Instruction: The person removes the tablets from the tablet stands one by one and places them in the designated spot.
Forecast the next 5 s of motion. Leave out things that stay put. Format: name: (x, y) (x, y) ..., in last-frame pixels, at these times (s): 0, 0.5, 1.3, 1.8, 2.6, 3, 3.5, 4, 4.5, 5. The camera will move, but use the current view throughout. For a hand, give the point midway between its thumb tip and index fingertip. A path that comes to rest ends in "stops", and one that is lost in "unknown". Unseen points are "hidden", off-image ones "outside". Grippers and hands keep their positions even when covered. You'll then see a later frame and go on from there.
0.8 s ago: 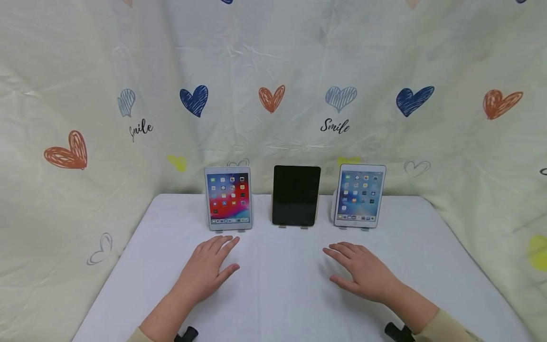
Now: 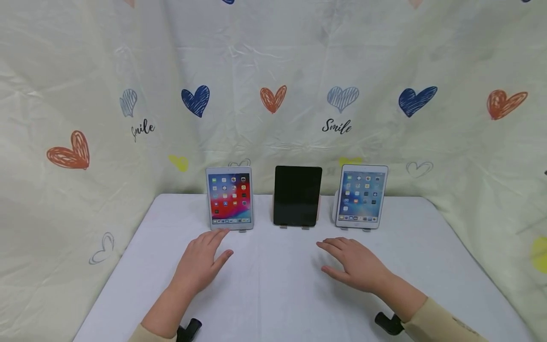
left hand: (238, 242) (234, 236) (227, 229) (223, 225) (217, 216) (214, 214) (214, 210) (214, 208) (213, 205) (214, 200)
right hand: (327, 258) (320, 253) (312, 242) (303, 237) unknown

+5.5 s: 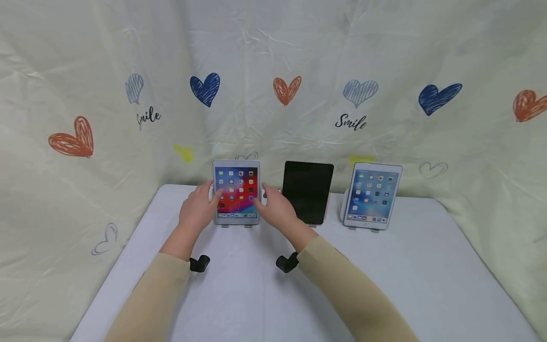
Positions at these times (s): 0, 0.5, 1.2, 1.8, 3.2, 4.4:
white tablet with red wallpaper: (237, 192) (236, 192) (236, 193) (236, 194) (240, 196) (241, 217)
left hand: (222, 188) (224, 186) (221, 187) (218, 189) (221, 189) (222, 208)
right hand: (265, 192) (262, 188) (264, 190) (266, 189) (271, 190) (274, 209)

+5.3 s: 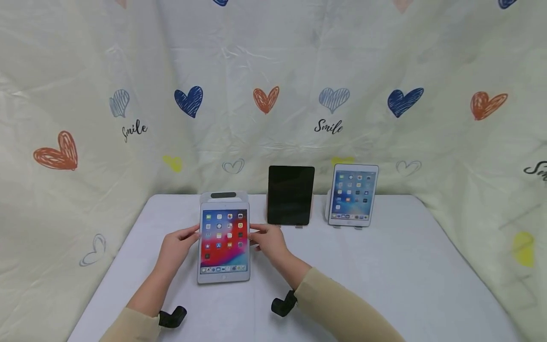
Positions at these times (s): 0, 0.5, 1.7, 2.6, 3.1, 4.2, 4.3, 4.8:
white tablet with red wallpaper: (225, 241) (219, 255) (215, 271) (214, 273) (213, 273) (221, 273) stops
left hand: (205, 229) (202, 243) (203, 259) (201, 263) (201, 263) (207, 249) (210, 248) (224, 241)
right hand: (255, 229) (251, 243) (246, 263) (247, 264) (249, 263) (266, 254) (268, 254) (280, 251)

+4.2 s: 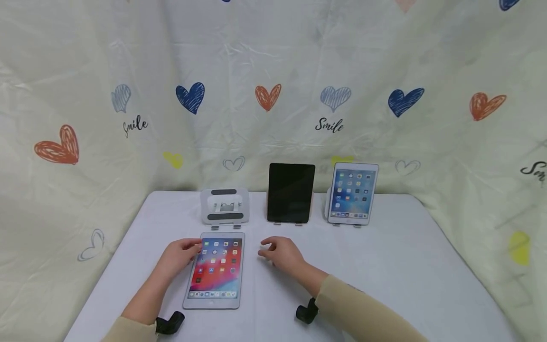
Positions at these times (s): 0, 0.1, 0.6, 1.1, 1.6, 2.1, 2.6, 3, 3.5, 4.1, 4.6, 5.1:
left hand: (208, 246) (211, 244) (224, 238) (238, 232) (250, 224) (254, 219) (260, 210) (266, 202) (271, 192) (276, 185) stops
right hand: (266, 251) (268, 251) (280, 248) (295, 243) (309, 229) (316, 220) (318, 212) (322, 203) (319, 193) stops

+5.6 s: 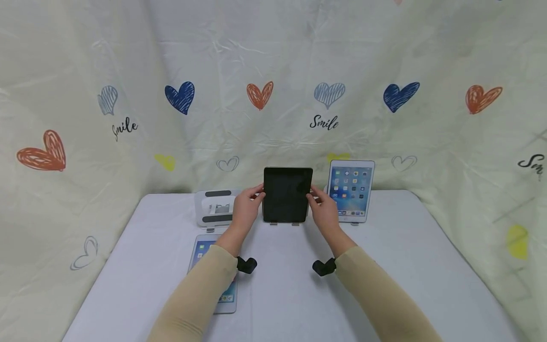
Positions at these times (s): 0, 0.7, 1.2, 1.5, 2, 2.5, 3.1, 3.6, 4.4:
black tablet: (286, 195) (287, 195) (286, 195) (287, 195) (285, 198) (283, 207) (281, 217) (282, 226) (284, 244)
left hand: (272, 189) (271, 189) (272, 189) (272, 189) (270, 192) (268, 200) (265, 208) (265, 215) (268, 230)
right hand: (316, 190) (316, 190) (316, 189) (317, 189) (316, 191) (314, 196) (312, 207) (313, 215) (315, 232)

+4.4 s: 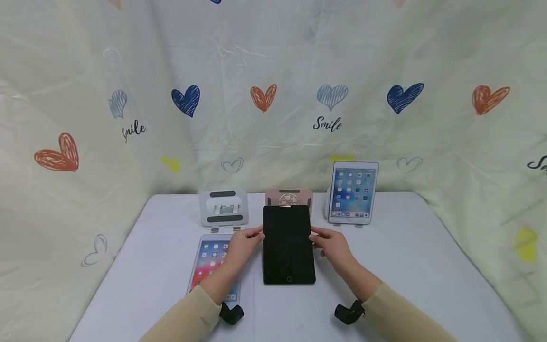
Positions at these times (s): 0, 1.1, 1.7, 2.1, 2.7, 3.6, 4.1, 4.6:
black tablet: (287, 244) (290, 263) (291, 263) stops
left hand: (271, 231) (274, 252) (275, 256) (275, 258) (274, 262) (275, 256) (276, 252) (287, 246)
right hand: (318, 233) (319, 251) (319, 252) (319, 254) (319, 256) (319, 253) (323, 248) (332, 243)

